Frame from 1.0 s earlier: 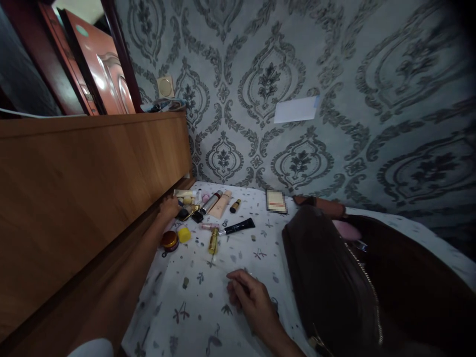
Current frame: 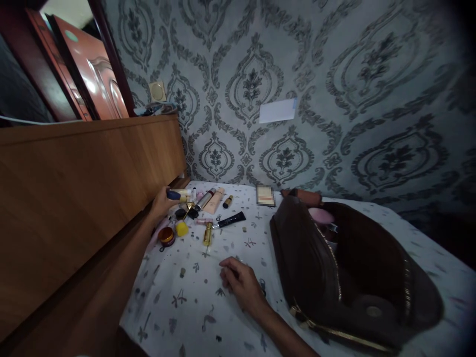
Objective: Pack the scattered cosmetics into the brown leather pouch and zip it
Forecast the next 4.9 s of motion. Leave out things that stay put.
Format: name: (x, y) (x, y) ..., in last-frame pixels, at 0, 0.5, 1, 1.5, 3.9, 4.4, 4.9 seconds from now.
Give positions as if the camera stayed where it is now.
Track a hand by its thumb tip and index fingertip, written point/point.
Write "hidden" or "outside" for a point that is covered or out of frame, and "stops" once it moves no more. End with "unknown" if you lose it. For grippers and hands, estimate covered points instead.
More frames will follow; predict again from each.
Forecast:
round jar with navy lid: (173, 195) (221, 254) (274, 295) (418, 241) (337, 252) stops
left hand: (179, 198)/(175, 189) (228, 263)/(218, 233) (248, 266)/(246, 248) (321, 328)/(360, 315) (305, 335)/(319, 327) (304, 335)/(322, 330) (297, 321)/(316, 320)
right hand: (222, 268)/(219, 269) (222, 275)/(225, 245) (259, 326)/(267, 263) (376, 245)/(398, 215) unknown

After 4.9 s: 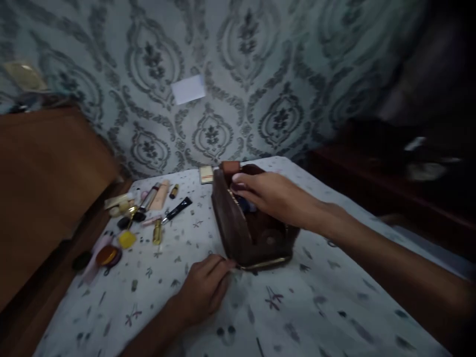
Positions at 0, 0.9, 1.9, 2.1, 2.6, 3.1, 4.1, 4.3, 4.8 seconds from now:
clear pink lip gloss tube: (152, 220) (152, 220) (147, 223) (146, 224) (160, 236) (179, 246) (181, 242) (179, 243) (234, 241)
left hand: (223, 274)/(236, 266) (155, 247)/(158, 235) (154, 222)/(152, 217) (153, 224)/(153, 221) (161, 247)/(163, 235) (176, 255)/(177, 246) (174, 255)/(173, 244) (171, 254)/(170, 244) (200, 248)/(208, 232)

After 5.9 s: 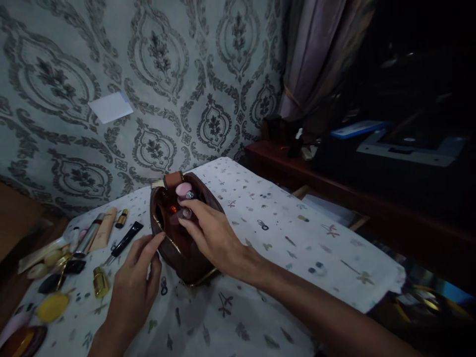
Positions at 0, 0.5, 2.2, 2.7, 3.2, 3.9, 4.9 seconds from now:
clear pink lip gloss tube: (184, 213) (166, 189) hidden hidden hidden hidden hidden
left hand: (156, 252)/(166, 234) (153, 254)/(164, 234) (153, 257)/(164, 233) (156, 256)/(166, 231) (154, 257)/(166, 231) (129, 282)/(139, 256) (73, 288)/(82, 285)
right hand: (183, 218)/(176, 207) (165, 193)/(166, 192) unknown

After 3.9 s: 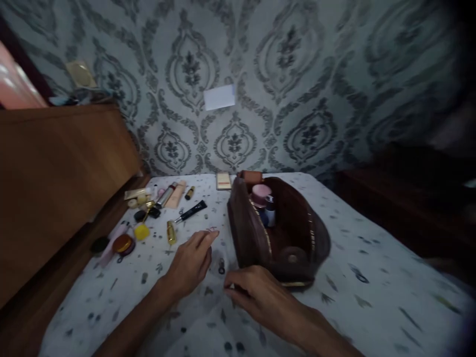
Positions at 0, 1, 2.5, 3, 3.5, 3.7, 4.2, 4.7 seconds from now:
small white tube: hidden hidden hidden hidden hidden hidden (148, 210) (173, 247)
left hand: (205, 248)/(220, 233) (156, 228)/(159, 229) (156, 194)/(152, 191) (158, 196)/(154, 193) unknown
right hand: (226, 291)/(228, 302) (180, 253)/(182, 258) (180, 252)/(183, 262) (182, 252)/(184, 262) (181, 252)/(184, 262) (181, 253)/(183, 261) (180, 255)/(181, 257) (189, 256)/(185, 238)

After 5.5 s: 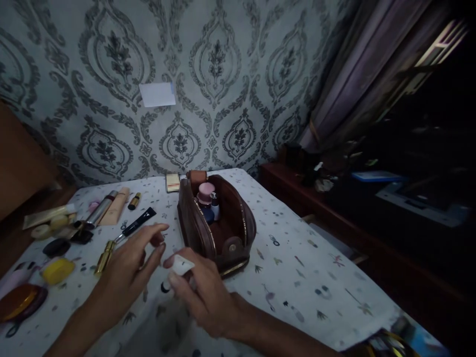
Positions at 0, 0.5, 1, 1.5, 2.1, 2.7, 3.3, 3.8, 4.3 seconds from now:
small white tube: (178, 270) (240, 197) (218, 187) (199, 191) hidden hidden hidden hidden hidden
left hand: (163, 245)/(170, 228) (184, 236)/(207, 223) (185, 233)/(205, 223) (189, 233)/(206, 224) (191, 234)/(206, 223) (190, 236)/(206, 223) stops
right hand: (172, 275)/(168, 275) (237, 197)/(238, 190) (217, 184)/(216, 187) (199, 188)/(198, 190) (194, 197)/(188, 201) (187, 201)/(186, 200) (190, 202)/(188, 203) (190, 204)/(186, 198) (196, 206)/(187, 195)

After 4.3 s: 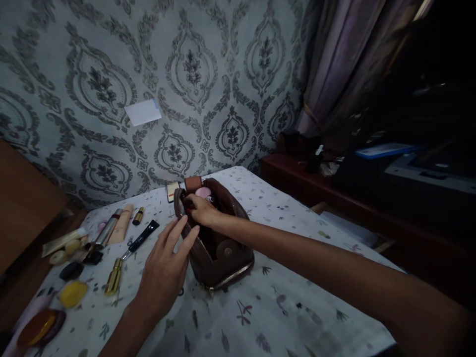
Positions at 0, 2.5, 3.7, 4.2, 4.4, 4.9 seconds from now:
beige tube with clear cap: (74, 245) (67, 241) (160, 299) (263, 264) (281, 236) (250, 208)
left hand: (179, 248)/(197, 229) (75, 240)/(71, 238) (141, 294)/(151, 305) (177, 246)/(194, 220) (176, 246)/(192, 224) (180, 245)/(190, 229)
right hand: (190, 214)/(181, 204) (155, 317)/(146, 319) (163, 301)/(163, 290) (252, 270)/(246, 258) (270, 242)/(261, 235) (229, 215)/(228, 219)

